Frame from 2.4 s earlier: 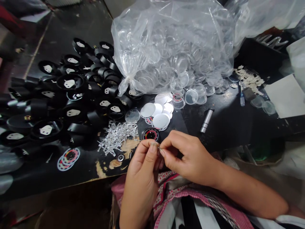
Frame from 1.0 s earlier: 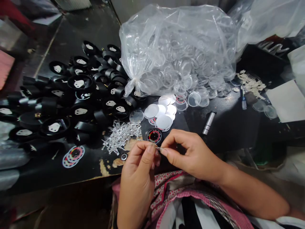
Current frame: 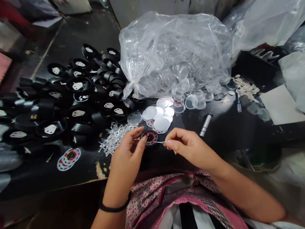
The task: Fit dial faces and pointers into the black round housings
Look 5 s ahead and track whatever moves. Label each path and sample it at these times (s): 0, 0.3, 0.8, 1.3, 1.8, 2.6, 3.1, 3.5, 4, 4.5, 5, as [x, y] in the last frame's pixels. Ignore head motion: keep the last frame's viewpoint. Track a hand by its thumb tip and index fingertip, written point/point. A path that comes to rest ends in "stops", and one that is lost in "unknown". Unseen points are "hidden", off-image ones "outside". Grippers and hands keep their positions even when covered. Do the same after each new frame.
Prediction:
black round housing with dial face: [150, 137] [138, 141] [147, 149] [153, 142] [153, 143] [155, 150] [154, 145] [153, 144] [148, 142] stops
small silver pointer: [161, 142] [162, 142] [159, 144] [156, 147] [157, 148] [158, 156] [157, 148] [156, 146] hidden hidden hidden
left hand: [148, 136]/[145, 127] [138, 143]/[136, 139] [146, 149]/[143, 141] [156, 144]/[152, 137] [159, 147]/[154, 136] [159, 154]/[156, 143] [156, 147]/[155, 138] [155, 145]/[153, 137] [151, 145]/[147, 137] stops
right hand: [164, 142]/[167, 147] [165, 142]/[168, 145] [162, 145]/[168, 146] [163, 145]/[161, 150] [161, 145]/[163, 151] [166, 152]/[170, 162] [164, 148]/[160, 146] [163, 146]/[159, 145] [160, 149]/[155, 144] stops

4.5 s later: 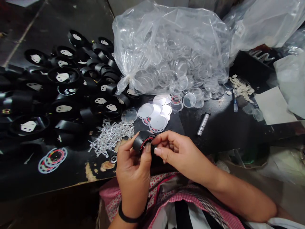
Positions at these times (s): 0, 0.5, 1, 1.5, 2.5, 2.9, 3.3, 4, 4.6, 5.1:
black round housing with dial face: [143, 142] [145, 141] [151, 140] [153, 140] [143, 127] stops
left hand: [149, 143]/[142, 137] [149, 142]/[144, 136] [153, 140]/[152, 136] [157, 142]/[155, 133] [149, 146]/[148, 137] [152, 143]/[152, 148] [154, 145]/[151, 156] [154, 147]/[154, 148] [146, 145]/[149, 146] [140, 145]/[145, 143]
right hand: [154, 150]/[153, 145] [156, 149]/[153, 146] [166, 141]/[157, 140] [161, 145]/[164, 147] [162, 148]/[166, 151] [157, 154]/[159, 149] [159, 151]/[158, 149] [160, 147]/[162, 153] [159, 145]/[154, 147] [157, 147]/[159, 150]

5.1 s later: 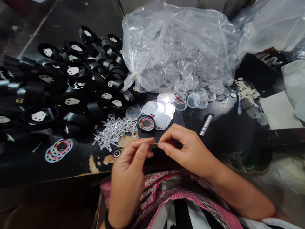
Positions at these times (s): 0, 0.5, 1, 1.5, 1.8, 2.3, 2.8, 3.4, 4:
black round housing with dial face: [146, 124] [147, 126] [153, 140] [155, 141] [154, 141] [154, 145] [153, 141] [159, 141] [170, 140]
small silver pointer: [155, 143] [150, 130] [155, 144] [156, 147] [158, 146] hidden hidden [159, 141] [169, 140]
cylindrical metal press tool: [206, 125] [206, 125] [206, 125] [206, 125] [206, 125] [206, 125] [206, 125] [201, 126] [196, 126]
left hand: [143, 141]/[148, 140] [145, 129]/[140, 117] [156, 143]/[149, 133] [158, 146]/[152, 133] [158, 148]/[154, 134] [158, 149]/[153, 141] [155, 147]/[151, 138] [158, 138]/[158, 136] [162, 138]/[169, 138]
right hand: [160, 144]/[161, 147] [156, 131]/[157, 133] [160, 144]/[160, 146] [164, 144]/[163, 148] [164, 144]/[164, 149] [161, 146]/[166, 153] [160, 143]/[164, 147] [208, 126]/[202, 125] [202, 119]/[200, 114]

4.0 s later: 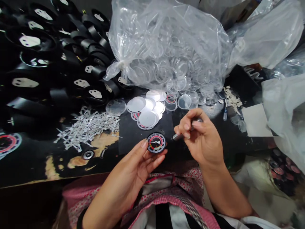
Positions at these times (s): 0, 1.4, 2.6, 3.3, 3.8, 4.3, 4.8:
black round housing with dial face: [156, 142] [153, 146] [148, 141] [143, 136] [136, 135] [138, 135] [134, 129]
small silver pointer: [155, 142] hidden [148, 141] [143, 136] [141, 136] [139, 135] [134, 129]
cylindrical metal press tool: [186, 130] [141, 138] [213, 119] stops
clear round plastic cover: [184, 102] [184, 102] [184, 102] [184, 102] [184, 102] [173, 107] [156, 113]
left hand: [148, 139]/[155, 140] [150, 140]/[158, 137] [140, 138]/[150, 136] [136, 133]/[144, 128] [134, 135]/[140, 130] [127, 131]/[137, 127] [124, 129]/[137, 124]
right hand: [192, 122]/[191, 118] [144, 141]/[138, 154] [224, 108]/[222, 106] [160, 138]/[154, 134] [141, 134]/[142, 136] [172, 108]/[172, 108] [161, 115]/[157, 108]

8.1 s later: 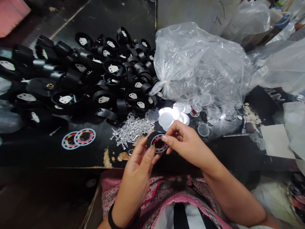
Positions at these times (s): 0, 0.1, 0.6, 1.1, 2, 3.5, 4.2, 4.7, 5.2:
cylindrical metal press tool: [234, 135] [234, 135] [234, 135] [234, 135] [234, 135] [234, 135] [234, 135] [189, 140] [208, 134]
black round housing: [157, 142] [158, 142] [157, 148] [126, 157] [134, 150] [152, 151] [157, 148] [175, 145] [173, 143]
round printed dial face: [160, 144] [160, 143] [158, 151] [124, 159] [133, 152] [155, 154] [159, 149] [176, 144] [174, 143]
small silver pointer: hidden hidden hidden hidden [155, 144] [153, 154] [156, 149] [174, 144] [175, 144]
left hand: [153, 144]/[152, 135] [153, 143]/[155, 137] [160, 150]/[158, 141] [128, 155]/[126, 149] [135, 151]/[138, 143] [154, 153]/[153, 147] [159, 145]/[159, 141] [171, 141]/[177, 140] [173, 142]/[178, 142]
right hand: [160, 138]/[167, 138] [161, 137]/[168, 138] [161, 146]/[166, 141] [150, 138]/[152, 138] [156, 146]/[156, 144] [156, 156]/[166, 163] [251, 131]/[246, 127] [194, 140]/[190, 148] [180, 147]/[180, 157]

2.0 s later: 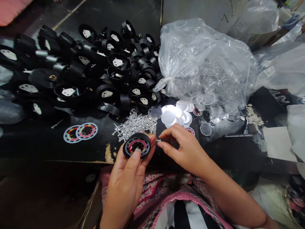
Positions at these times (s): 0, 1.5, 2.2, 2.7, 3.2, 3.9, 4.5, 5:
cylindrical metal press tool: [237, 135] [237, 135] [237, 135] [194, 137] [213, 133] [233, 128] [238, 129] [238, 129]
black round housing: [137, 146] [154, 147] [159, 145] [177, 142] [175, 141] [177, 141] [170, 139] [172, 143]
round printed dial face: [137, 148] [157, 150] [161, 146] [178, 142] [176, 141] [179, 141] [173, 141] [175, 143]
small silver pointer: [158, 141] [156, 150] [159, 146] [177, 142] [177, 141] [177, 141] [175, 143] [172, 144]
clear round plastic cover: [206, 129] [206, 129] [206, 129] [206, 129] [206, 129] [206, 129] [206, 129] [199, 130]
left hand: [138, 147]/[141, 138] [157, 150]/[155, 143] [162, 142]/[161, 138] [173, 139]/[179, 138] [176, 140]/[180, 139] [171, 138]/[178, 138] [169, 139]/[170, 135] [169, 142]/[168, 135]
right hand: [158, 143]/[159, 141] [158, 152]/[168, 160] [255, 132]/[250, 127] [198, 138]/[195, 146] [184, 144]/[184, 154] [241, 124]/[237, 124] [176, 142]/[175, 143] [195, 134]/[192, 128]

